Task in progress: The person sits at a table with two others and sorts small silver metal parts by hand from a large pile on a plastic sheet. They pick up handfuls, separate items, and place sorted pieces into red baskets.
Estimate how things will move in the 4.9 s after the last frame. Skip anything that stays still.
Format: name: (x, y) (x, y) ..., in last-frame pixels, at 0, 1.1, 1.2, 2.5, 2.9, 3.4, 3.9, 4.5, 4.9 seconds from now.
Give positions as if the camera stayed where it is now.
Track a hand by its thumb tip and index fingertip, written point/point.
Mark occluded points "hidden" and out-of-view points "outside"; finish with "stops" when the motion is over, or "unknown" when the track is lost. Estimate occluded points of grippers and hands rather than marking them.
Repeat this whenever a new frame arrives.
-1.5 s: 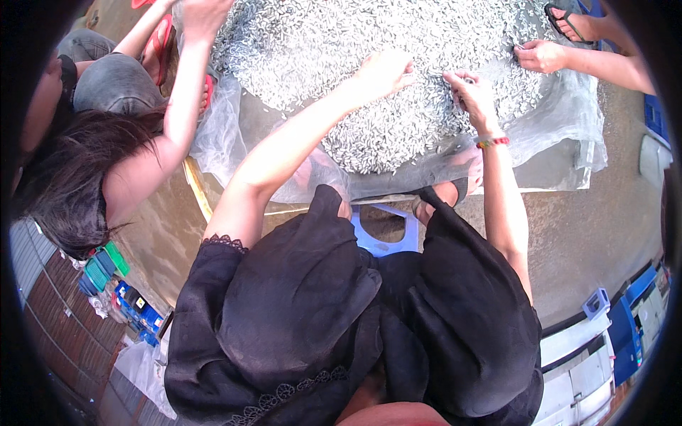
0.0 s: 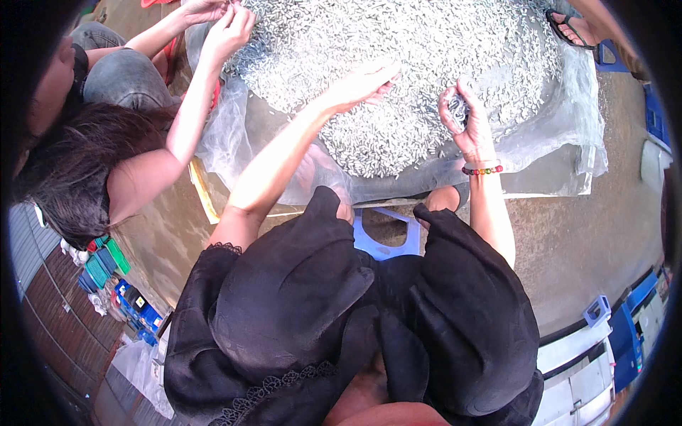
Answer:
handful of silver metal hooks: hidden hidden hidden hidden (434, 117) (431, 111) (428, 105) (417, 123) (421, 125)
left hand: (398, 79)/(402, 84) outside outside (382, 100)/(389, 97) (391, 105)/(395, 99) (388, 94)/(394, 100) (389, 99)/(396, 94) (396, 108)/(401, 98) (395, 113)/(402, 97)
right hand: (463, 84)/(452, 93) (474, 79)/(477, 57) (477, 77)/(483, 54) (432, 105)/(424, 90) (433, 104)/(426, 86) (434, 105)/(438, 86) (445, 98)/(426, 92) (421, 111)/(413, 106) (420, 113)/(413, 104)

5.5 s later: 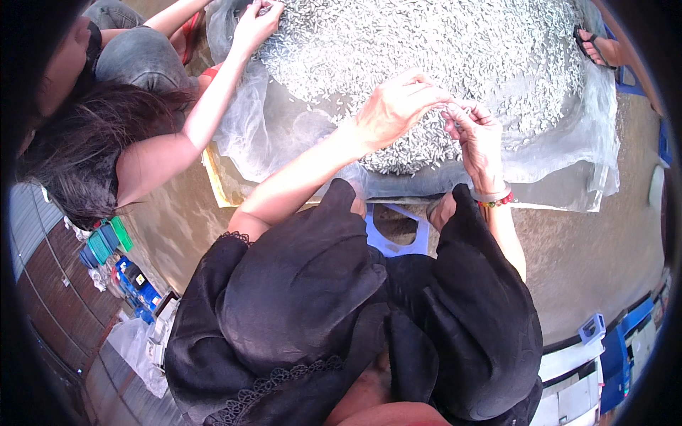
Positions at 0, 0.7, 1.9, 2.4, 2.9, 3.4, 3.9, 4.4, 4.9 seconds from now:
handful of silver metal hooks: (453, 119) (467, 112) (450, 108) (492, 117) (470, 104) (457, 109) (443, 114) (430, 119) (453, 102)
left hand: (437, 110)/(446, 95) (407, 88)/(407, 85) (440, 101)/(433, 101) (413, 80)/(419, 83) (414, 97)/(408, 92) (357, 63)/(365, 68) (387, 100)/(381, 96) (437, 118)/(442, 104) (390, 112)/(385, 103)
right hand: (455, 108)/(452, 101) (470, 92)/(460, 96) (451, 93)/(449, 93) (505, 107)/(499, 95) (485, 85)/(469, 79) (438, 95)/(442, 90) (429, 95)/(434, 97) (437, 92)/(418, 87) (469, 85)/(447, 75)

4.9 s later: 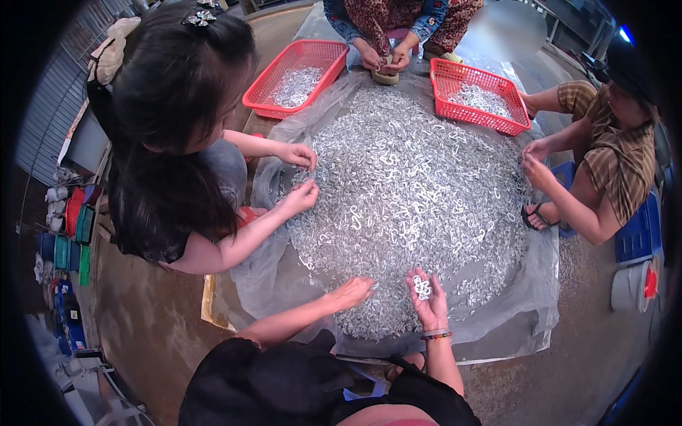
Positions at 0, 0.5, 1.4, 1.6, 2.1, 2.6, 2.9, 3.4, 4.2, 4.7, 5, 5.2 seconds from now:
handful of silver metal hooks: (422, 288) (437, 292) (429, 298) (440, 286) hidden hidden hidden (446, 295) (416, 291) (427, 291) (436, 291) (439, 296)
left hand: (375, 292)/(372, 285) (377, 273)/(378, 268) (386, 270)/(393, 267) (409, 283)/(406, 276) (387, 276)/(372, 281) (388, 254)/(385, 256) (393, 270)/(390, 263) (390, 251)/(392, 258) (384, 286)/(381, 281) (397, 246)/(391, 253) (381, 265)/(389, 257) (385, 269)/(388, 264)
right hand: (435, 275)/(421, 268) (436, 281)/(430, 273) (428, 296)/(430, 291) (435, 277)/(438, 273) (408, 281)/(414, 280) (414, 282)/(413, 279) (419, 278)/(419, 281) (456, 280)/(446, 283) (414, 291)/(413, 285) (419, 273)/(418, 274) (441, 283)/(436, 269) (444, 284)/(436, 274)

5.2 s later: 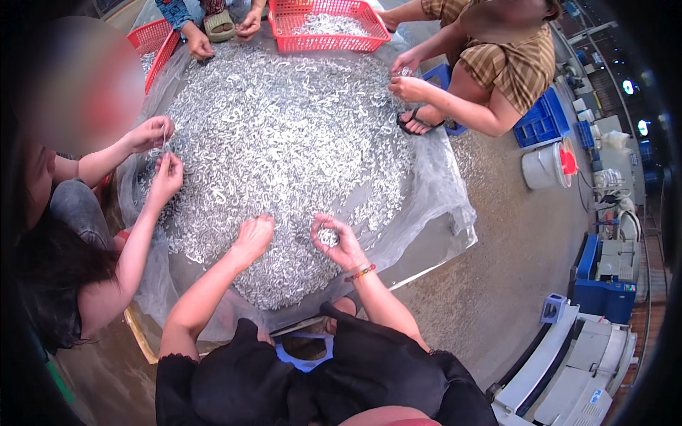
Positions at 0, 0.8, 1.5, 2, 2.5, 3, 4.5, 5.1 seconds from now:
handful of silver metal hooks: (328, 237) (357, 57) hidden hidden hidden hidden hidden hidden
handful of silver metal hooks: hidden hidden hidden hidden hidden hidden (328, 230) (343, 235)
left hand: (265, 230)/(267, 224) (274, 230)/(272, 213) (279, 249)/(282, 244) (269, 248)/(271, 238) (272, 236)/(272, 231) (308, 241)/(313, 228) (264, 239)/(261, 233) (305, 244)/(311, 237)
right hand: (328, 224)/(316, 216) (380, 60)/(355, 61) (340, 197)/(342, 193) (320, 236)/(317, 232) (328, 222)/(322, 216) (325, 225)/(318, 228) (312, 226)/(314, 226) (341, 218)/(336, 223)

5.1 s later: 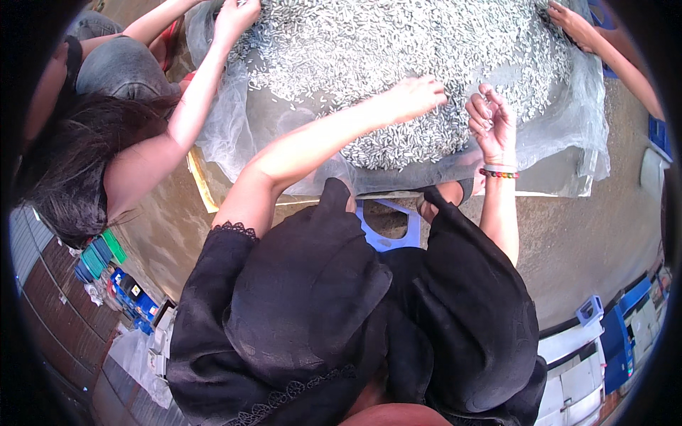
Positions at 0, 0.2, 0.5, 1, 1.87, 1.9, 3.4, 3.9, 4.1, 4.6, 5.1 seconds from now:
handful of silver metal hooks: (487, 112) (481, 111) (472, 110) (457, 108) (456, 102) (452, 95) (459, 106) (503, 122) (503, 122) (490, 119) (461, 116)
left hand: (431, 105)/(441, 99) (420, 111)/(423, 103) (393, 69)/(397, 59) (390, 98)/(395, 91) (398, 106)/(399, 98) (399, 105)/(399, 96) (396, 47)/(390, 71) (417, 79)/(411, 73) (417, 85)/(413, 77) (428, 92)/(425, 84) (428, 93)/(428, 83)
right hand: (491, 92)/(484, 94) (455, 54)/(446, 49) (418, 74)/(427, 68) (448, 94)/(448, 105) (448, 78)/(442, 77) (441, 75)/(440, 73) (447, 100)/(447, 85) (514, 118)/(507, 115) (520, 116)/(513, 122) (492, 98)/(474, 85) (454, 96)/(446, 95)

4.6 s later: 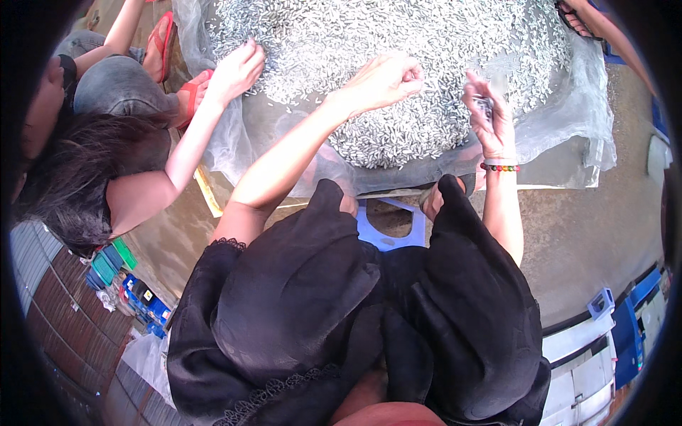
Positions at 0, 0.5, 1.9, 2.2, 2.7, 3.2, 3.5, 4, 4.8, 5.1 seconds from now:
handful of silver metal hooks: (485, 109) (455, 108) hidden hidden (456, 95) (455, 78) (428, 78) (444, 102) (473, 107) (415, 101)
left hand: (418, 86)/(415, 78) (417, 87)/(416, 76) (395, 72)/(399, 68) (372, 49)/(386, 46) (390, 76)/(385, 74) (378, 26)/(373, 44) (396, 65)/(396, 57) (434, 98)/(439, 86) (380, 81)/(381, 71) (368, 57)/(378, 64)
right hand: (485, 87)/(466, 75) (446, 88)/(438, 87) (434, 90)/(431, 78) (432, 92)/(432, 85) (444, 90)/(446, 87) (441, 54)/(443, 58) (421, 74)/(424, 73) (461, 84)/(435, 73) (477, 81)/(467, 87) (399, 104)/(399, 99)

